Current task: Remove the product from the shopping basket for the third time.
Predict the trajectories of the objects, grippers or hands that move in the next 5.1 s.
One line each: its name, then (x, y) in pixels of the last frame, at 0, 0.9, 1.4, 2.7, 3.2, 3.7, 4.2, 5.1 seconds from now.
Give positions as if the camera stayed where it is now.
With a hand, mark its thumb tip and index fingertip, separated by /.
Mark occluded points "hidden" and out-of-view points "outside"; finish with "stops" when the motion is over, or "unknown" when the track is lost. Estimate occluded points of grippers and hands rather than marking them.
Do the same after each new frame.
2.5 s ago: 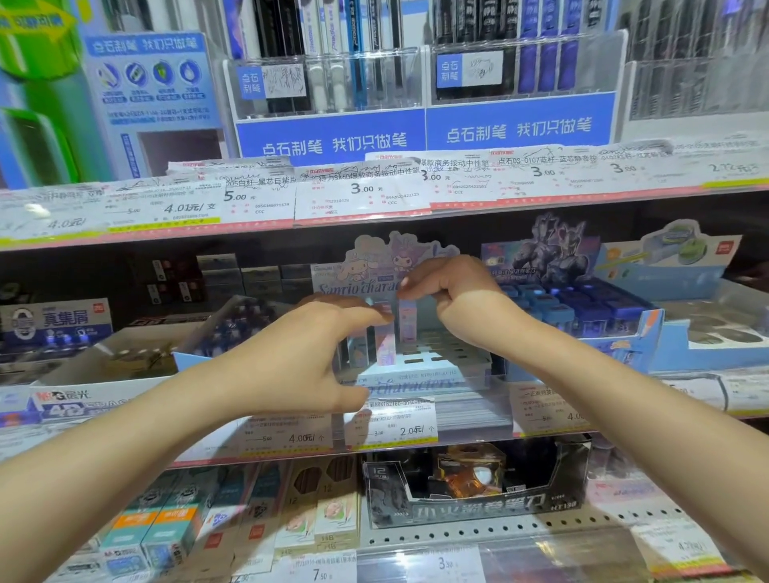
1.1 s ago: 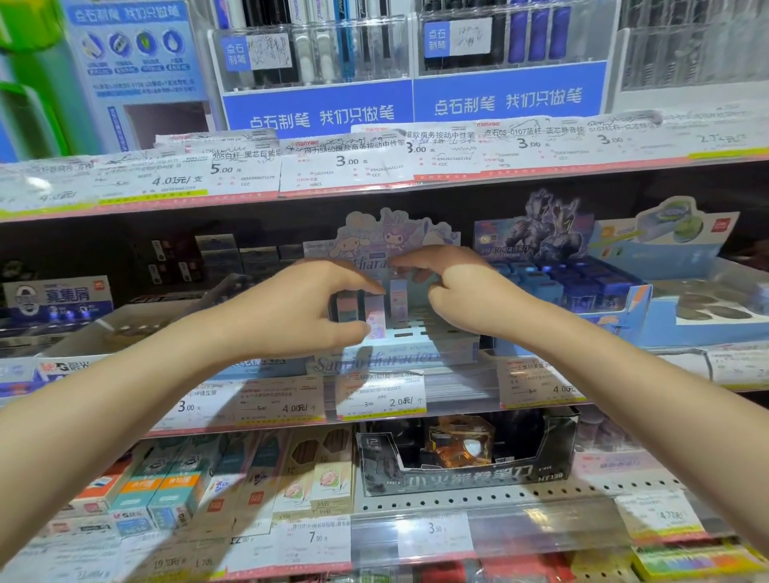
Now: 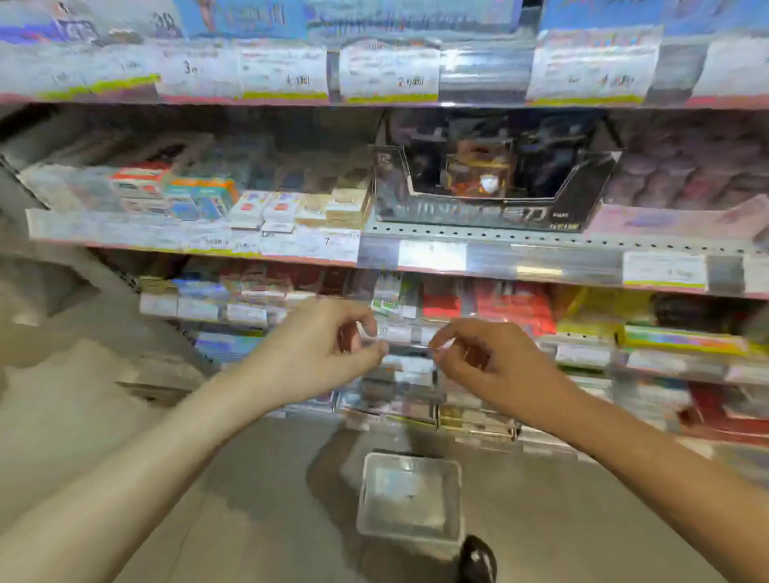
teal-tipped purple eraser: hidden hidden (429, 521) (427, 522) (429, 507) (429, 484) (427, 479) (420, 448)
pink-tipped blue eraser: hidden hidden (415, 515) hidden hidden hidden (429, 476) (428, 434)
pink-tipped blue eraser: hidden hidden (433, 527) (433, 527) (433, 527) (433, 529) (408, 516) (381, 452)
teal-tipped purple eraser: hidden hidden hidden (398, 522) (401, 529) (402, 524) (402, 518) (378, 451)
left hand: (389, 348)/(375, 346) (385, 501)/(381, 494) (392, 495)/(388, 487) (406, 511)/(404, 510) (412, 524)/(413, 521) (433, 522)/(428, 522) (409, 498)/(410, 503) (391, 441)/(391, 454)
right hand: (432, 354)/(428, 354) (433, 507)/(433, 502) (425, 508)/(421, 505) (438, 524)/(434, 515) (435, 511)/(435, 502) (434, 492)/(436, 483) (427, 483)/(430, 480) (414, 443)/(415, 451)

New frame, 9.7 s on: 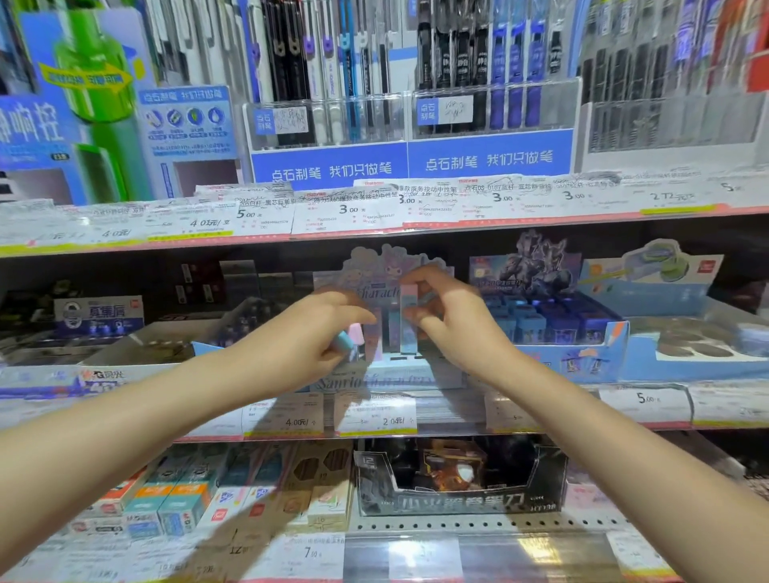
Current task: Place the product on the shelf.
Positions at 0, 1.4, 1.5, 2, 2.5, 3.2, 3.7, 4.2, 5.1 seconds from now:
pink-tipped blue eraser: (408, 319) (398, 331) (399, 332) hidden hidden hidden hidden hidden hidden
pink-tipped blue eraser: (356, 335) (352, 329) (351, 328) (355, 318) (368, 361) (406, 315) (403, 326) (400, 333) (400, 338)
teal-tipped purple eraser: (344, 344) (339, 333) (338, 333) (345, 329) (304, 382) (341, 340) (336, 348) (337, 348) (414, 303)
left hand: (344, 339)/(379, 313) (334, 336)/(376, 320) (334, 335)/(376, 317) (379, 341)/(381, 346) (372, 357)/(393, 373) (364, 339)/(366, 330) (332, 349)/(376, 307) (330, 351)/(377, 309) (394, 376)/(382, 323)
right hand: (408, 303)/(396, 281) (425, 326)/(393, 317) (426, 323)/(391, 318) (383, 322)/(372, 301) (389, 344)/(386, 334) (410, 299)/(413, 275) (406, 309)/(397, 302) (427, 324)/(388, 327) (421, 287)/(414, 270)

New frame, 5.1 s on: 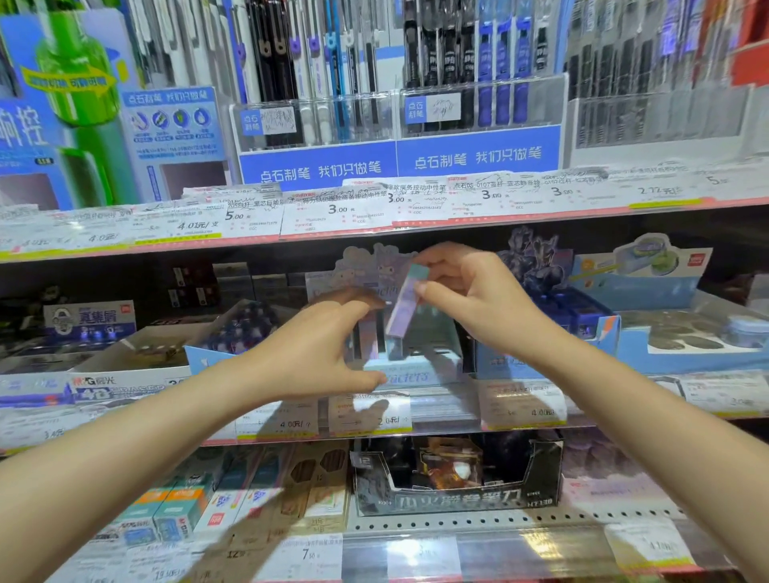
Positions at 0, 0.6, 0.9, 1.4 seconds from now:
teal-tipped purple eraser: (406, 302) (420, 323) (419, 329) (418, 335)
left hand: (388, 375)/(376, 323) (383, 392)/(387, 312) stops
right hand: (413, 285)/(406, 268) (423, 308)/(414, 295) (434, 312)/(410, 306) (455, 322)/(408, 318)

